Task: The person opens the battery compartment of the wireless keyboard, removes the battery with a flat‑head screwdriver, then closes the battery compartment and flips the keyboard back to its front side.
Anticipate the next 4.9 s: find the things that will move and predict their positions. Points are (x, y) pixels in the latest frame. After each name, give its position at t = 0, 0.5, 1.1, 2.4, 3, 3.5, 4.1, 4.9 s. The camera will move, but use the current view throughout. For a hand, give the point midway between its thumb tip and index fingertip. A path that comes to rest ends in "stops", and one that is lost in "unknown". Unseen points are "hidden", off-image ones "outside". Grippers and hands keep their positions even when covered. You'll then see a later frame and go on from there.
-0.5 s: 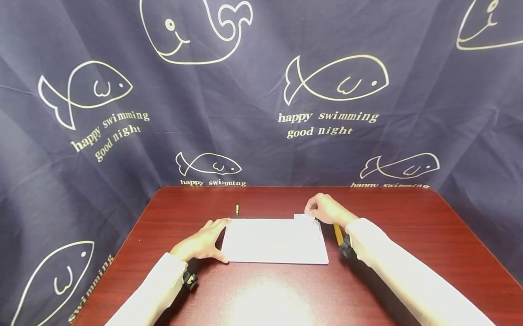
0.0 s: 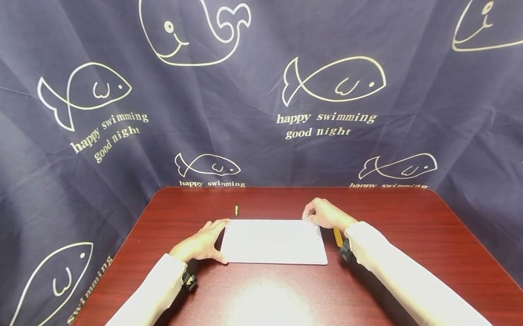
white wireless keyboard: (274, 242) (274, 242) (272, 242) (249, 215) (255, 214) (259, 213) (265, 214) (278, 215)
left hand: (234, 242) (233, 243) (236, 237) (230, 178) (239, 182) (250, 186) (260, 197) (278, 222)
right hand: (313, 220) (311, 231) (308, 245) (270, 238) (270, 223) (271, 210) (273, 195) (288, 194)

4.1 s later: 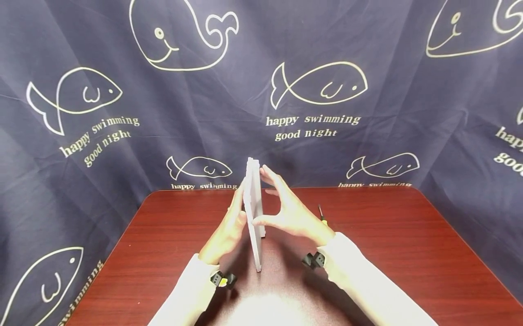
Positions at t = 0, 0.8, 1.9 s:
white wireless keyboard: (255, 213) (268, 213) (275, 234)
left hand: (250, 196) (268, 221) (242, 240)
right hand: (262, 194) (276, 192) (314, 230)

